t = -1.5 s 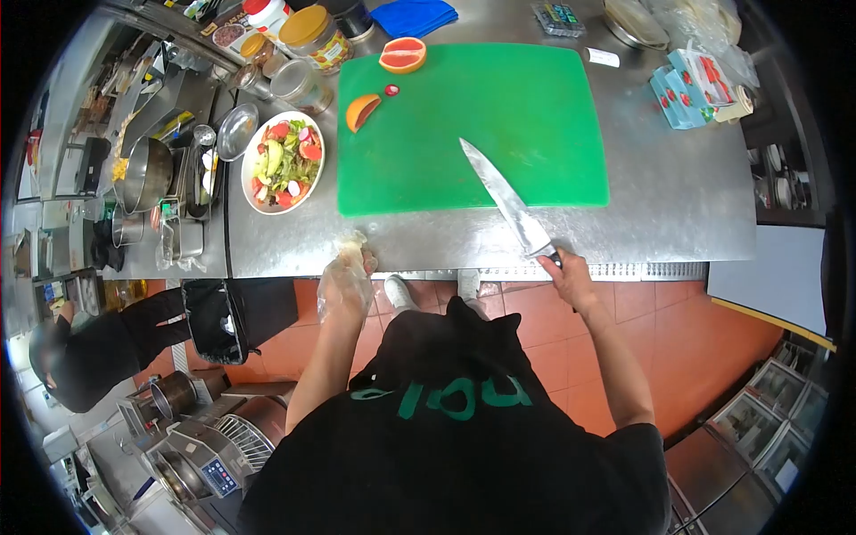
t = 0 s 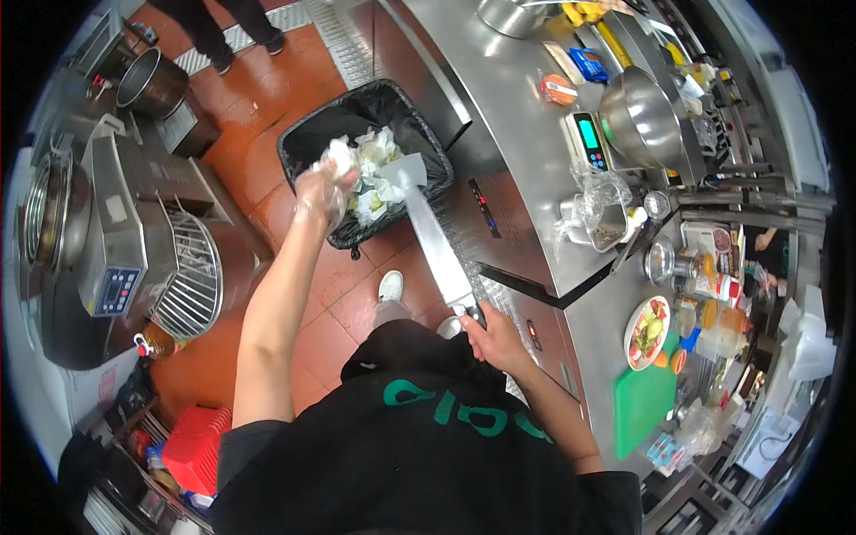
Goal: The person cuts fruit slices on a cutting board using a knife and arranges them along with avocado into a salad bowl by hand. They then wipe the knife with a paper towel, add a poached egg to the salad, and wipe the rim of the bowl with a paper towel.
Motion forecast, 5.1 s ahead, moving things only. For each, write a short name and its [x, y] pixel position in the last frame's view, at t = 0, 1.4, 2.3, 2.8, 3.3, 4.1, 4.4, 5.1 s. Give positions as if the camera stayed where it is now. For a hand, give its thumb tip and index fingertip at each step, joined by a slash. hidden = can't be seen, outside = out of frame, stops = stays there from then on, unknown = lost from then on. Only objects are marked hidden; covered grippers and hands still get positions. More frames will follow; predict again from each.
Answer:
large chef's knife with black handle: [443, 257] [703, 390] [704, 386] [667, 360] [659, 341] [653, 429] [627, 455] [622, 480]
white paper towel: hidden [794, 352] [735, 364] [715, 289] [458, 180] [673, 308] [654, 313] [641, 416]
left hand: [336, 162]/[344, 159] [757, 293]/[759, 259] [713, 343]/[710, 331] [681, 253]/[679, 247] [424, 178]/[422, 173] [653, 293]/[668, 293] [635, 318]/[642, 305] [631, 403]/[637, 400]
right hand: [462, 321]/[467, 320] [671, 418]/[686, 410] [683, 422]/[687, 403] [659, 417]/[654, 386] [642, 404]/[644, 374] [634, 447]/[636, 441] [612, 470]/[612, 465] [609, 492]/[608, 488]

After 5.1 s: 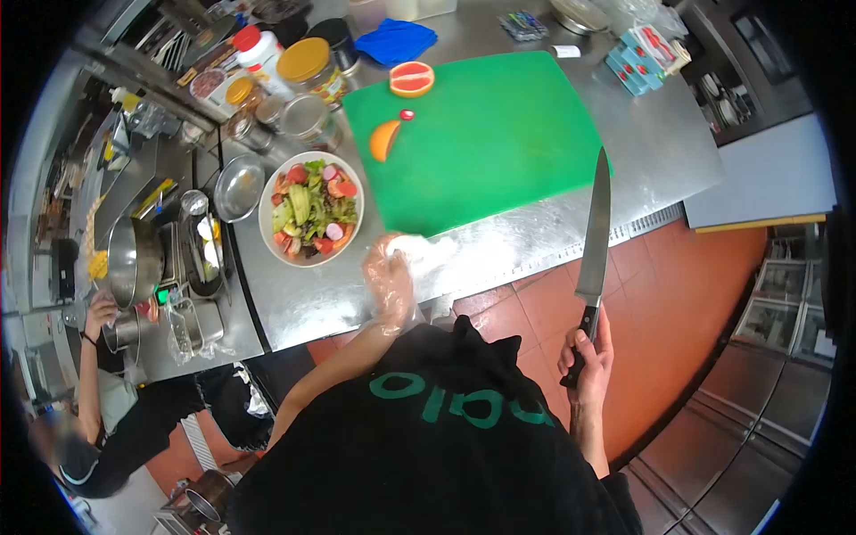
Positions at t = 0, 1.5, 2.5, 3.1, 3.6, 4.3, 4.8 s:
large chef's knife with black handle: [593, 267] [489, 261] [238, 457] [322, 398] [525, 196] [518, 124] [518, 124]
white paper towel: [409, 250] [348, 355] [246, 482] [214, 466] [229, 415] hidden hidden
left hand: [396, 254]/[397, 236] [329, 343]/[339, 334] [244, 482]/[242, 473] [213, 476]/[213, 467] [238, 431]/[236, 430] [260, 359]/[281, 338] [187, 315]/[184, 306]
right hand: [578, 333]/[595, 301] [534, 291]/[525, 284] [246, 461]/[228, 463] [330, 431]/[304, 423] [511, 278]/[523, 243] [282, 339]/[271, 328] [319, 331]/[309, 316]

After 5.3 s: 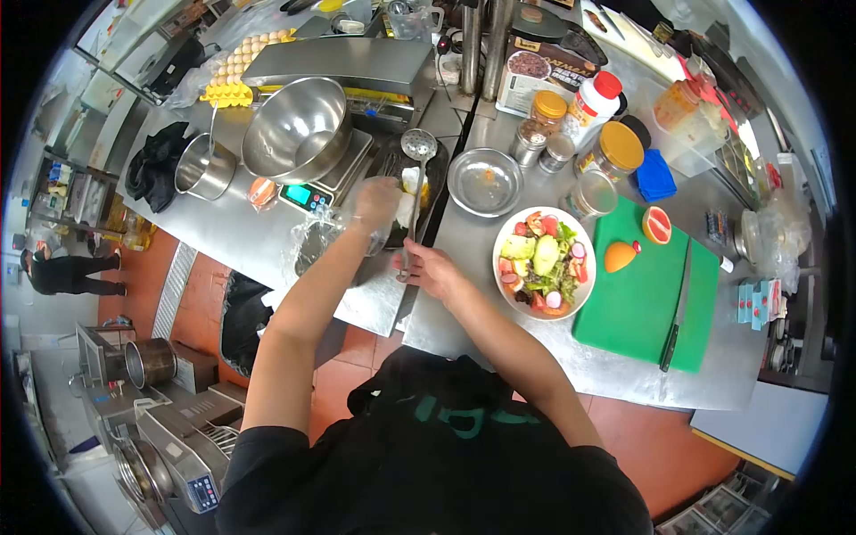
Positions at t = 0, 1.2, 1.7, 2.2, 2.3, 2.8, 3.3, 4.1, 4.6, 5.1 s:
long metal slotted spoon: [416, 205] [476, 200] [491, 207] [496, 208] [496, 209] [504, 211] [580, 230] [644, 289] [634, 280] [626, 281]
white poached egg: [405, 210] [417, 217] [421, 216] [424, 221] [427, 222] [429, 234] [445, 230] [554, 263] [559, 267] [562, 269]
left hand: [398, 193]/[394, 192] [423, 193]/[407, 199] [434, 196]/[420, 197] [444, 207]/[427, 203] [447, 207]/[432, 203] [447, 228]/[440, 221] [459, 208]/[460, 206] [565, 253]/[559, 245] [574, 262]/[569, 249] [577, 274]/[582, 256]
right hand: [407, 241]/[403, 250] [487, 260]/[479, 259] [502, 271]/[493, 266] [509, 280]/[499, 274] [510, 281]/[499, 274] [512, 284]/[502, 277] [575, 314]/[563, 304] [627, 358]/[617, 347] [623, 348]/[613, 337] [618, 351]/[608, 339]

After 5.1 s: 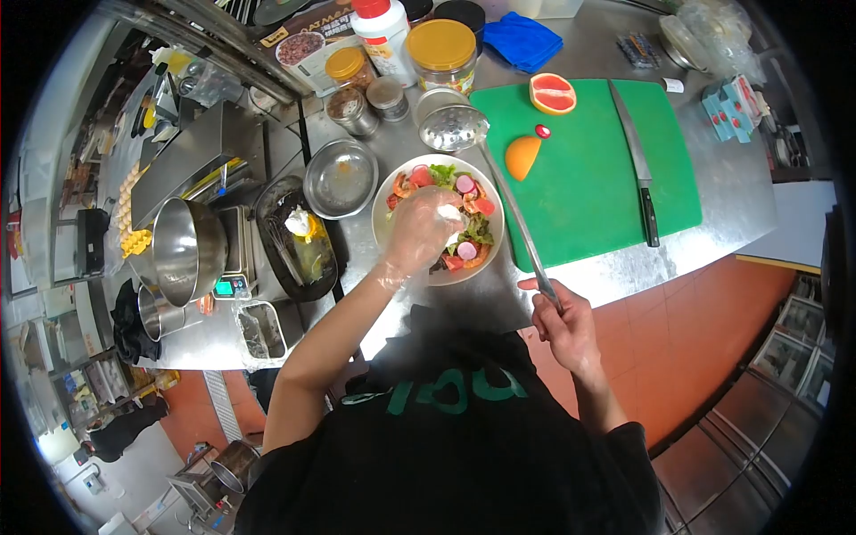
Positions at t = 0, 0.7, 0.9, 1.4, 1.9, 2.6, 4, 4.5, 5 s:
long metal slotted spoon: [510, 203] [503, 202] [501, 202] [496, 198] [432, 207] [299, 251] [285, 252] stops
left hand: [457, 223]/[454, 199] [446, 223]/[452, 198] [439, 228]/[442, 201] [381, 229]/[375, 208] [341, 269]/[325, 251] [208, 364]/[235, 320] [255, 446]/[241, 440] [359, 414]/[359, 403] [564, 431]/[564, 425]
right hand: [539, 295]/[522, 284] [530, 291]/[513, 279] [527, 288]/[511, 277] [520, 279]/[503, 272] [470, 296]/[456, 295] [286, 297]/[293, 305] [249, 429]/[250, 426] [442, 469]/[439, 456] [607, 389]/[604, 378]

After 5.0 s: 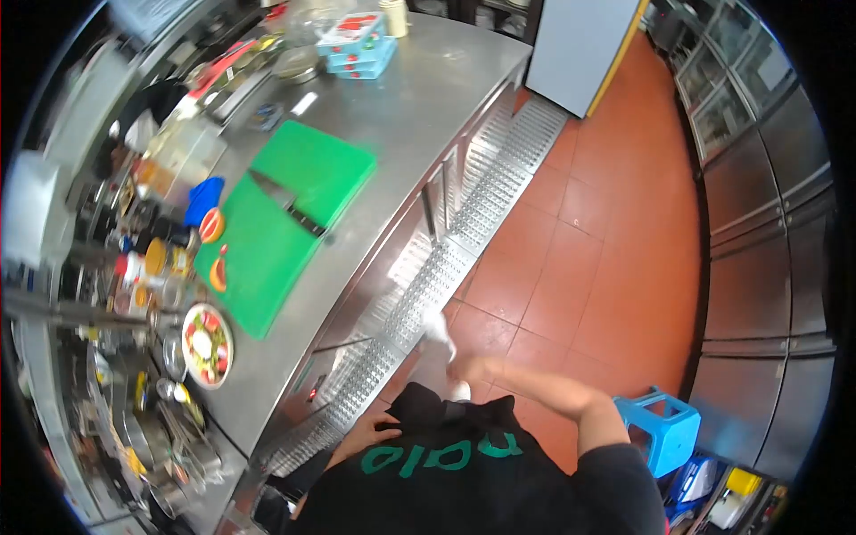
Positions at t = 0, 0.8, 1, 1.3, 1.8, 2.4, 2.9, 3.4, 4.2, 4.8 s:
stainless steel fridge door: [475, 158] [567, 113] [596, 110] [583, 105] [564, 103] hidden hidden hidden hidden hidden
clear plastic lidded container: hidden hidden [553, 92] [510, 94] [549, 111] [444, 117] [248, 83] [297, 61] stops
left hand: [401, 432]/[404, 426] [492, 226]/[482, 223] [495, 180]/[486, 178] [457, 115]/[455, 129] [524, 151]/[522, 153] [408, 142]/[403, 144] [411, 332]/[416, 332] [393, 376]/[399, 370] [215, 384]/[224, 381] [224, 381]/[219, 377]
right hand: [447, 362]/[445, 353] [600, 159]/[603, 159] [630, 127]/[633, 122] [632, 121]/[634, 118] [623, 130]/[630, 132] [468, 87]/[470, 87] [270, 69]/[269, 73] [263, 103]/[263, 113] [315, 216]/[321, 221] [275, 232]/[279, 238]

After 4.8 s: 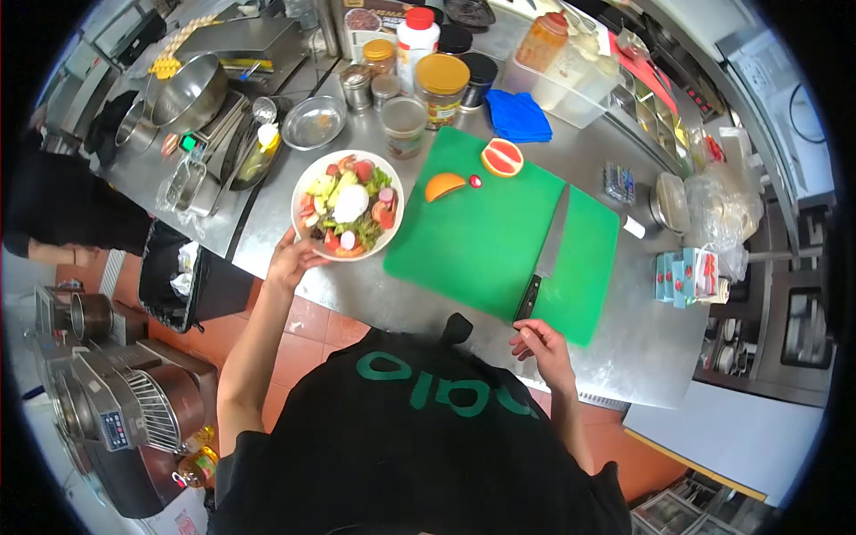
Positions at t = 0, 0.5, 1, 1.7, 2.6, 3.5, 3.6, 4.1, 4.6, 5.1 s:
white poached egg: [350, 203] [476, 254] [506, 265] stops
white bowl of salad: [348, 205] [469, 251] [500, 261] stops
white paper towel: hidden outside outside [364, 274] [477, 197] [471, 207] [471, 208] [472, 207] [508, 201] [557, 233]
left hand: [313, 243]/[312, 220] [422, 275]/[428, 241] [457, 267]/[455, 237] [351, 257]/[361, 252] [424, 283]/[430, 280] [401, 298]/[407, 298] [401, 297]/[407, 297] [403, 295]/[409, 295] [409, 295]/[413, 296] [410, 298]/[416, 299]
right hand: [525, 331]/[516, 325] [596, 110]/[579, 102] outside [387, 341]/[385, 311] [485, 204]/[479, 195] [475, 217]/[474, 209] [474, 216]/[475, 208] [472, 215]/[473, 208] [504, 203]/[501, 197] [536, 228]/[540, 218]

